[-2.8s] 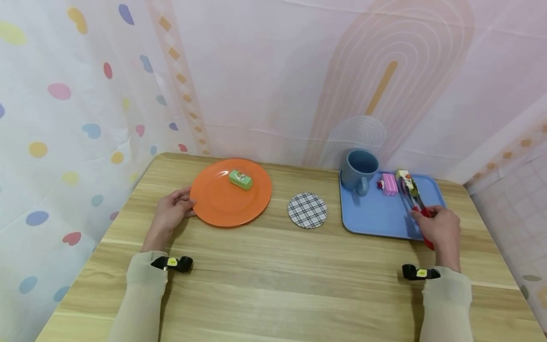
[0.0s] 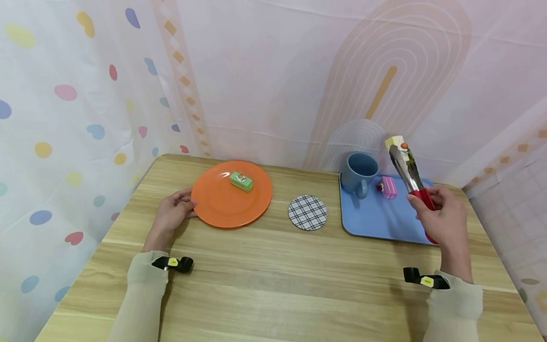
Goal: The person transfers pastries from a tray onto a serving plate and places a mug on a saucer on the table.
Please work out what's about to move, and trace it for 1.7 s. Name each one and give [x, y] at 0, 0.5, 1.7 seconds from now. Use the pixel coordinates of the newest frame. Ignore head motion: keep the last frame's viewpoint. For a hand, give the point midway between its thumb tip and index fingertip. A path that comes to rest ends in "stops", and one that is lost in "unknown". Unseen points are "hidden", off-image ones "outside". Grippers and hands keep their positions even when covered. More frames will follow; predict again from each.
metal tongs with red handles: [416, 186] [402, 186] [370, 190]
yellow cake slice: [397, 145] [381, 146] [345, 154]
right hand: [402, 191] [388, 192] [356, 197]

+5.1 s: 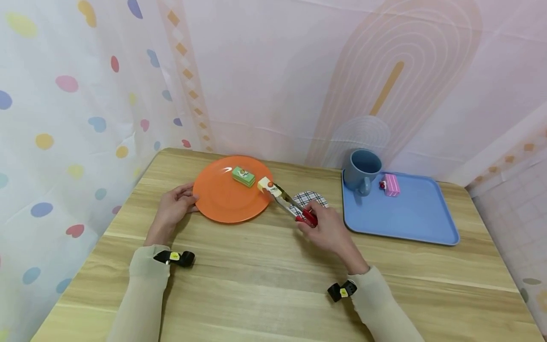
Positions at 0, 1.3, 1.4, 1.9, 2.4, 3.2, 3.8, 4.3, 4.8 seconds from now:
metal tongs with red handles: [295, 208] [270, 206] [268, 205] [261, 200] [256, 198] [255, 198] [257, 196] [263, 196] [272, 198]
yellow cake slice: [269, 187] [246, 187] [243, 188] [236, 184] stops
right hand: [287, 219] [265, 216] [264, 215] [255, 209] [251, 206] [250, 205] [253, 204] [259, 206] [265, 208]

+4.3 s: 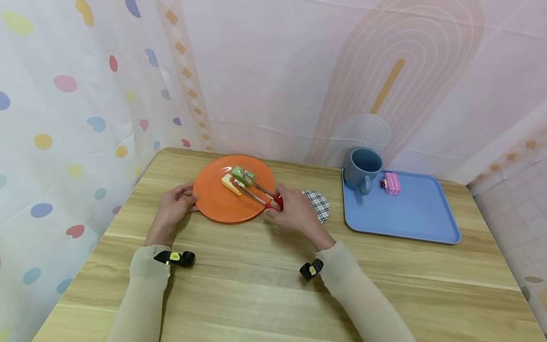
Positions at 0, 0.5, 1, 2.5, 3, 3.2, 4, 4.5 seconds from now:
metal tongs with red handles: [263, 196] [272, 197] [283, 198] [312, 190] [326, 188] [332, 185] [357, 184] [372, 185]
right hand: [259, 205] [265, 207] [273, 207] [295, 196] [309, 192] [316, 190] [338, 189] [353, 193]

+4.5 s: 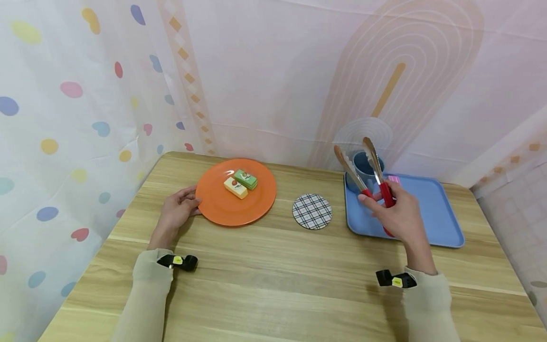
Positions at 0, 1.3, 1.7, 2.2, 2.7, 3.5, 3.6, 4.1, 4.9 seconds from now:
metal tongs with red handles: [374, 187] [418, 192] [416, 194] [417, 197] [412, 202] [410, 207] stops
right hand: [355, 196] [399, 195] [399, 198] [402, 200] [398, 205] [394, 213] stops

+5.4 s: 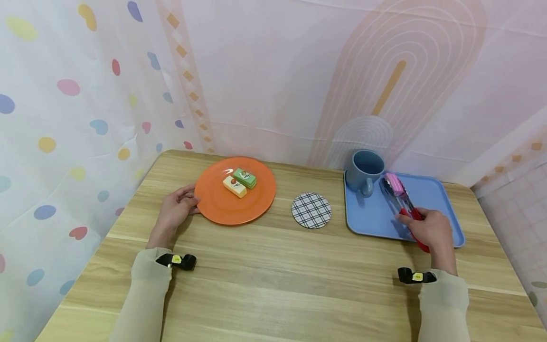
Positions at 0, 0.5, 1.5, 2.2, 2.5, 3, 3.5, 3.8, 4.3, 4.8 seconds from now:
metal tongs with red handles: [408, 208] [409, 206] [414, 201] [416, 197] [415, 195] [416, 193] [414, 191] [408, 190] [400, 190] [390, 190]
pink cake slice: [394, 184] [395, 182] [399, 173] [401, 167] [402, 163] [401, 160] [399, 157] [392, 156] [383, 156] [372, 157]
right hand: [391, 212] [392, 211] [396, 205] [398, 200] [397, 198] [398, 196] [396, 194] [390, 192] [383, 192] [372, 193]

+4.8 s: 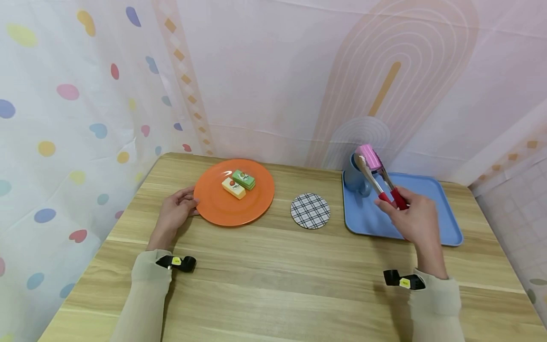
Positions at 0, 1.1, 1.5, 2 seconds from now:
metal tongs with red handles: [388, 190] [360, 195] [353, 196] [344, 199]
pink cake slice: [369, 158] [338, 163] [330, 165] [321, 169]
right hand: [370, 193] [344, 197] [336, 200] [330, 202]

